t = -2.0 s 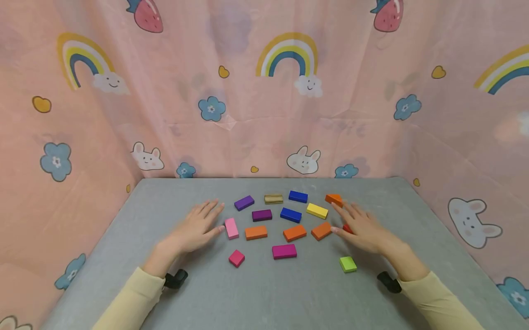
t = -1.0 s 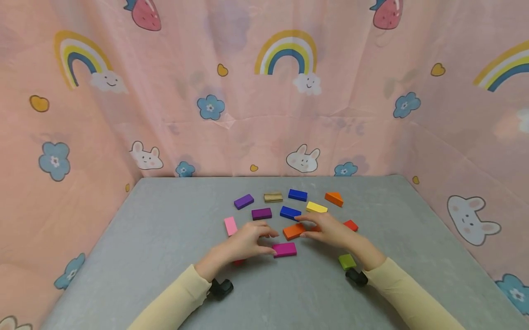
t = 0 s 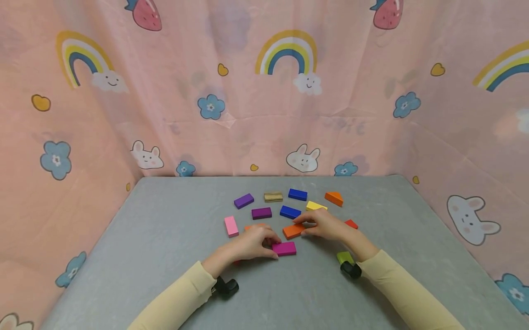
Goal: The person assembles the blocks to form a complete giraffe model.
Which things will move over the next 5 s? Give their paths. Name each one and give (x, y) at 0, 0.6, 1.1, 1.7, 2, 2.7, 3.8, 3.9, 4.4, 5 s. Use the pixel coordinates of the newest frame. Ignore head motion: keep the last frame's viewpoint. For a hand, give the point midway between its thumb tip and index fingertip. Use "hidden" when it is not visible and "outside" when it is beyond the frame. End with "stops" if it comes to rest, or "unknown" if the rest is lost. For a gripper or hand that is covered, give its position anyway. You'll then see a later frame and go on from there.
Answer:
magenta rectangular block: (284, 248) (284, 249) (279, 249) (269, 255) stops
orange rectangular block: (293, 231) (293, 231) (293, 231) (293, 231) (293, 231) (293, 231) (293, 229) (293, 229) (278, 236) (269, 242)
left hand: (288, 250) (287, 249) (282, 250) (273, 255) (273, 255) (272, 265) (269, 270) stops

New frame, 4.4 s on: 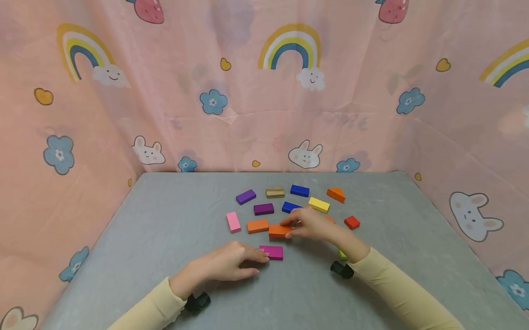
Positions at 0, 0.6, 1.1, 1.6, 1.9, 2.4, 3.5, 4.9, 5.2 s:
orange rectangular block: (280, 232) (272, 238) stops
right hand: (290, 230) (281, 236) (281, 238) (281, 238) (281, 238) (283, 236) (330, 219) (334, 220) (335, 221)

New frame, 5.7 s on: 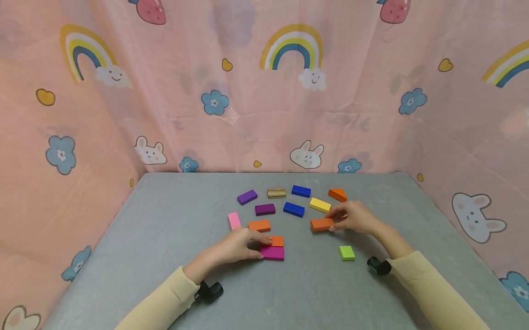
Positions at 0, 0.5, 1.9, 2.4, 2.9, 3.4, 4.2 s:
orange rectangular block: (322, 225) (308, 237) (296, 253) stops
right hand: (334, 222) (322, 237) (308, 253) (308, 254) (301, 233) (282, 219) (276, 224)

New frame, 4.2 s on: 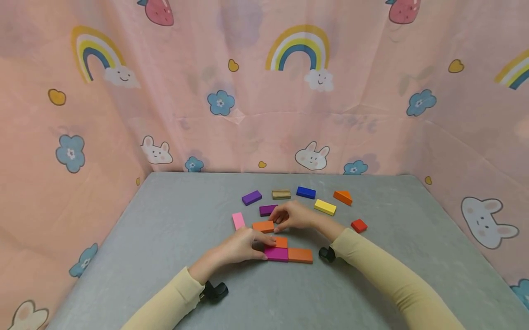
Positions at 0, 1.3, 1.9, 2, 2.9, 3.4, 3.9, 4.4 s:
orange rectangular block: (264, 226) (291, 225) (302, 239) stops
right hand: (280, 225) (307, 224) (318, 239) (318, 241) (315, 241) (312, 241) (313, 239) (330, 211)

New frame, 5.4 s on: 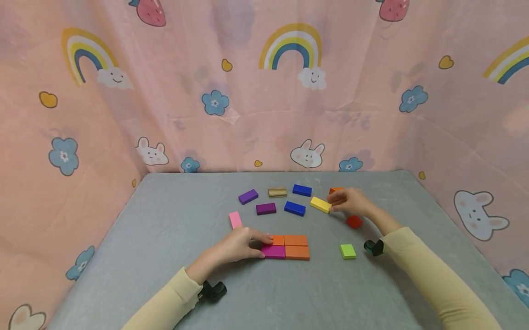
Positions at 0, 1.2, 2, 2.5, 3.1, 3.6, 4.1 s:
yellow rectangular block: (321, 204) (320, 208) (323, 210) (324, 231) (315, 260) (311, 269) (309, 271)
right hand: (335, 205) (326, 206) (330, 209) (331, 231) (322, 257) (319, 266) (316, 269)

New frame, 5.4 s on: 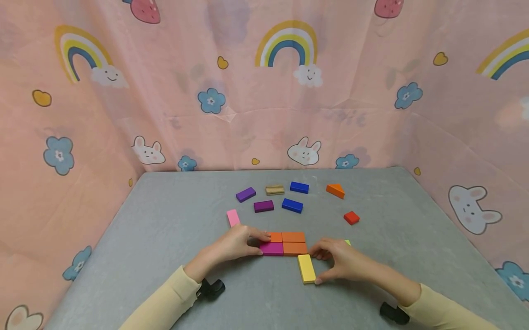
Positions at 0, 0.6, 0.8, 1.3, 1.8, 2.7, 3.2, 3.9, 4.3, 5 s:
left hand: (275, 245) (275, 245) (275, 245) (275, 245) (275, 245) (275, 245) (275, 244) (247, 212) (242, 215) (243, 218)
right hand: (318, 266) (317, 266) (317, 266) (317, 266) (317, 267) (303, 248) stops

